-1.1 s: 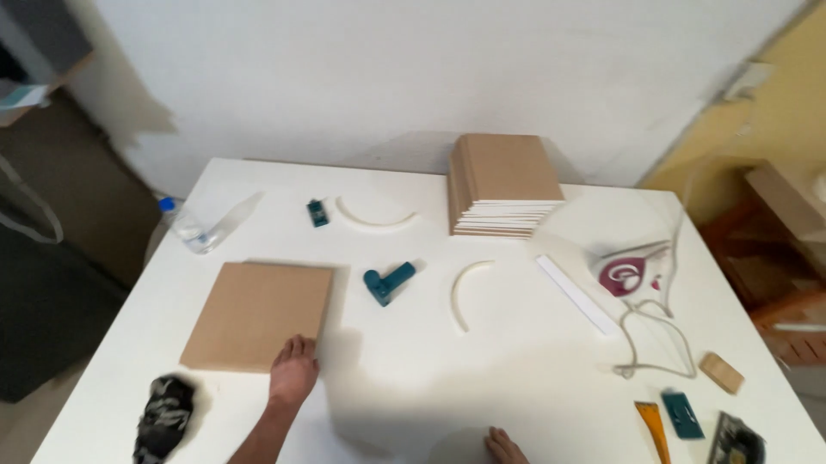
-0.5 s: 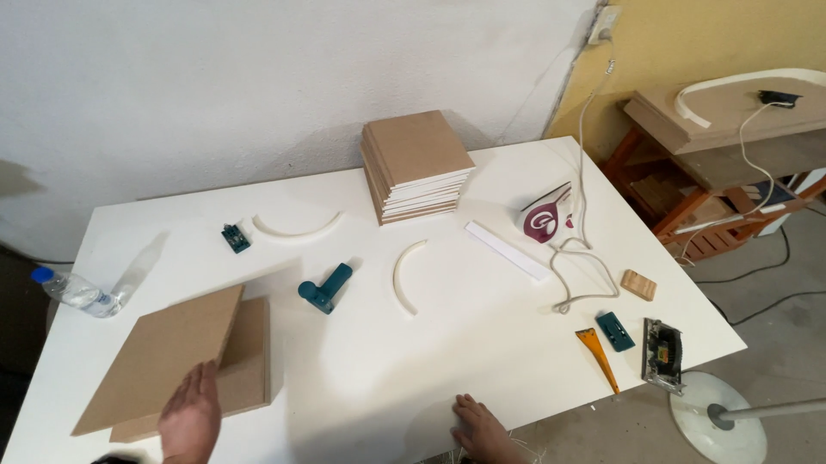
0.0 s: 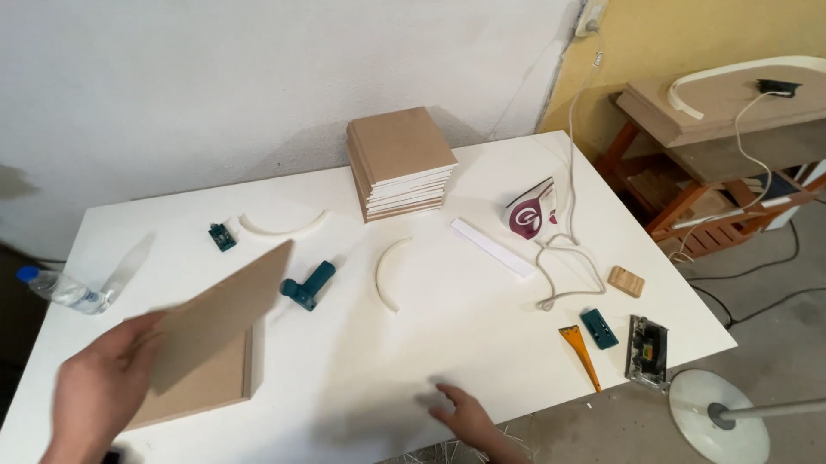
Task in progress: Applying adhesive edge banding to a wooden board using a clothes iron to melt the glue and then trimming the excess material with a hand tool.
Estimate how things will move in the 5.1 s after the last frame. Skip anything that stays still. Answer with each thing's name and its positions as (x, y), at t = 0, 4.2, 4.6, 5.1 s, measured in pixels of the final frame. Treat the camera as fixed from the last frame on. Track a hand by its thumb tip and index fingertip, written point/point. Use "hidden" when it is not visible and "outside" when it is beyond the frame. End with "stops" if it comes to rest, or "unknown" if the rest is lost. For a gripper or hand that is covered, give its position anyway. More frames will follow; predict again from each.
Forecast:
square brown wooden board: (213, 320) (460, 303) (454, 312) (471, 305)
left hand: (153, 344)/(158, 317) (424, 309)/(413, 291) (409, 336)/(405, 331) (384, 297)/(380, 308)
right hand: (432, 410)/(438, 385) (569, 344)/(564, 347) (501, 281)/(496, 271) (526, 264)/(517, 267)

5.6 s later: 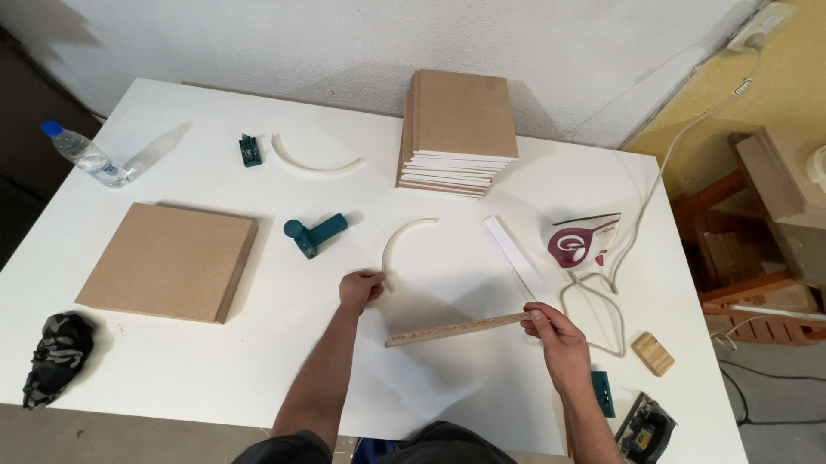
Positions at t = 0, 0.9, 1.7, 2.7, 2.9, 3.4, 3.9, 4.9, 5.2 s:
square brown wooden board: (457, 330) (461, 333) (478, 335) (468, 340) (466, 340) (463, 339) (466, 341) (470, 339) (473, 336)
white edge banding strip: (392, 240) (384, 216) (497, 320) (479, 325) stops
left hand: (385, 276)/(381, 282) (395, 274)/(391, 264) (396, 339)/(408, 330) (393, 342)/(401, 330) (392, 341)/(398, 333) (400, 354)/(395, 325) (392, 341)/(398, 335) (426, 334)/(428, 328) (472, 332)/(474, 321)

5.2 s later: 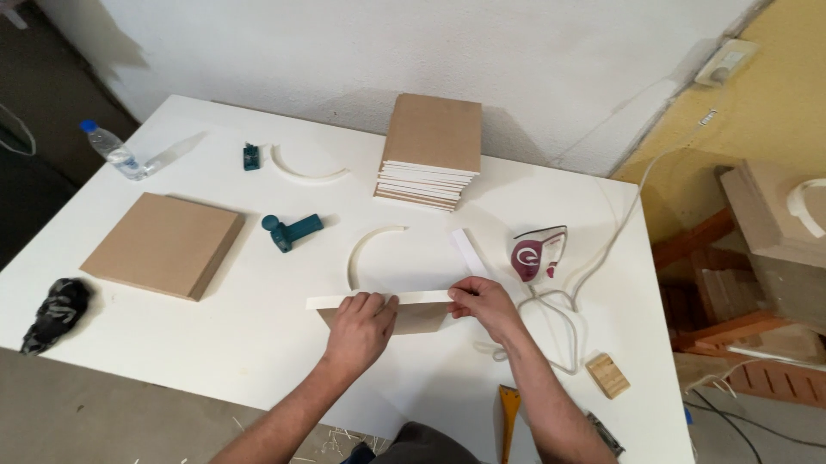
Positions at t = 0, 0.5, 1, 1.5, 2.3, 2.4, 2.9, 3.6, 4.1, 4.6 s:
square brown wooden board: (394, 318) (397, 313) (395, 312) (398, 313) (399, 317) (398, 316) (395, 317) (370, 323) (381, 320) (382, 320)
folded white paper strip: (470, 258) (479, 274) (485, 248) (483, 286) (461, 291) (461, 292) (462, 291) (388, 300) (382, 296) (380, 295)
left hand: (392, 314)/(395, 303) (389, 315)/(392, 301) (390, 314)/(392, 297) (393, 314)/(394, 297) (390, 315)/(396, 294) (391, 315)/(396, 294) (379, 309)/(381, 293) (318, 313)/(318, 287) (318, 308)/(327, 300) (326, 311)/(326, 298)
right hand: (449, 292)/(448, 291) (508, 309)/(503, 318) (532, 248)/(535, 245) (548, 283)/(549, 283) (458, 298)/(452, 293) (447, 298)/(439, 295) (441, 299)/(434, 293) (368, 309)/(362, 305) (443, 302)/(432, 292) (451, 301)/(444, 295)

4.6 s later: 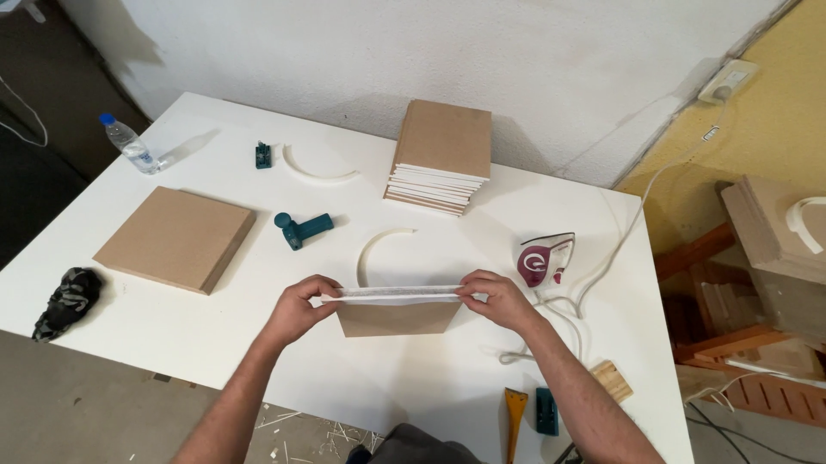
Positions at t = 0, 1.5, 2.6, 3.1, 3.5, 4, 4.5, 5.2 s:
square brown wooden board: (395, 318) (417, 315) (413, 316) (411, 319) (409, 317) (400, 324) (393, 330) (390, 331)
folded white paper strip: (394, 294) (413, 294) (412, 295) (411, 297) (412, 297) (378, 305) (355, 311) hidden
purple and white clothes iron: (545, 260) (545, 249) (512, 273) (488, 276) (465, 280) (429, 292) (393, 298) (385, 299)
left hand: (340, 308)/(341, 295) (377, 311)/(369, 297) (383, 314)/(376, 300) stops
right hand: (464, 302)/(457, 296) (545, 240)/(558, 241) (495, 265)/(519, 260) (473, 270)/(496, 263) (447, 278)/(472, 266) (406, 287)/(434, 276) (367, 295)/(396, 278) (357, 298)/(389, 278)

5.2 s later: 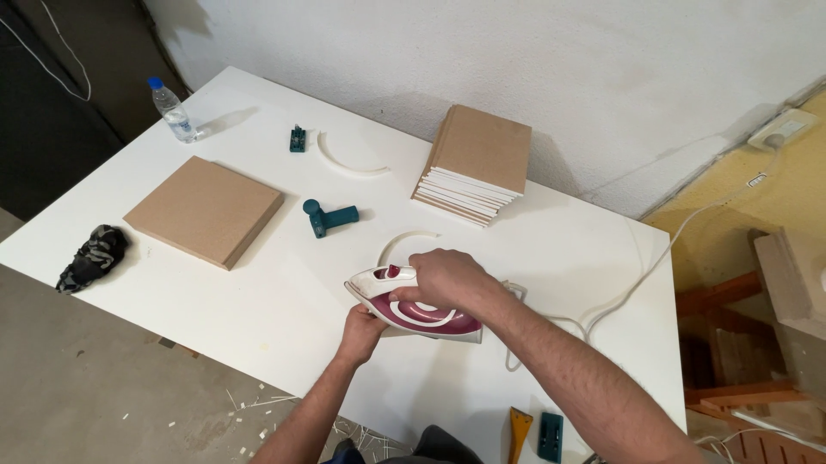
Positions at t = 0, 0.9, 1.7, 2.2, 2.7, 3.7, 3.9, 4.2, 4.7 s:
square brown wooden board: (405, 333) (410, 330) (432, 322) (435, 323) (435, 322) (432, 322) (430, 323) (423, 326) (407, 333)
folded white paper strip: hidden (374, 306) (435, 300) (439, 300) (439, 299) (435, 299) (427, 300) (392, 302) hidden
purple and white clothes iron: (416, 303) (425, 299) (518, 295) (540, 295) (539, 293) (506, 294) (489, 295) (453, 300) (418, 302)
right hand: (389, 298)/(420, 281) (402, 292)/(427, 273) (501, 288)/(525, 274) (527, 285)/(546, 273) (525, 286)/(548, 277) (486, 287)/(512, 277) (468, 289)/(494, 276) (430, 293)/(456, 280) (392, 296)/(420, 280)

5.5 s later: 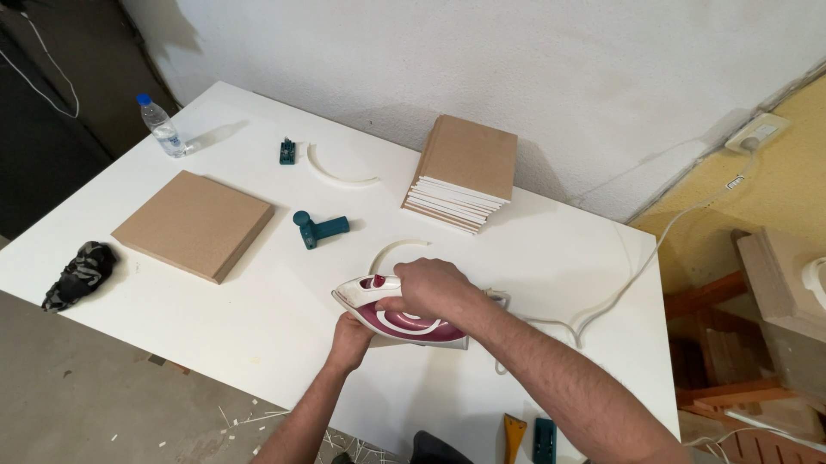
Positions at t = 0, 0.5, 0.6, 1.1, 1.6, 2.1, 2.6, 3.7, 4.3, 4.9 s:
square brown wooden board: (398, 343) (398, 343) (398, 343) (415, 333) (424, 332) (424, 333) (395, 344) (428, 324) (429, 322) (421, 327)
folded white paper strip: hidden hidden hidden (387, 310) (428, 306) (428, 308) hidden (425, 307) (426, 302) (478, 309)
purple and white clothes iron: (401, 311) (401, 311) (401, 310) (449, 302) (519, 298) (511, 301) (402, 314) (564, 262) (543, 286) (552, 282)
right hand: (376, 306)/(404, 286) (375, 304)/(404, 285) (375, 304)/(404, 285) (428, 297)/(451, 277) (505, 291)/(526, 276) (491, 293)/(516, 282) (380, 309)/(406, 291) (564, 272)/(576, 284) (535, 300)/(543, 310) (544, 316)/(547, 316)

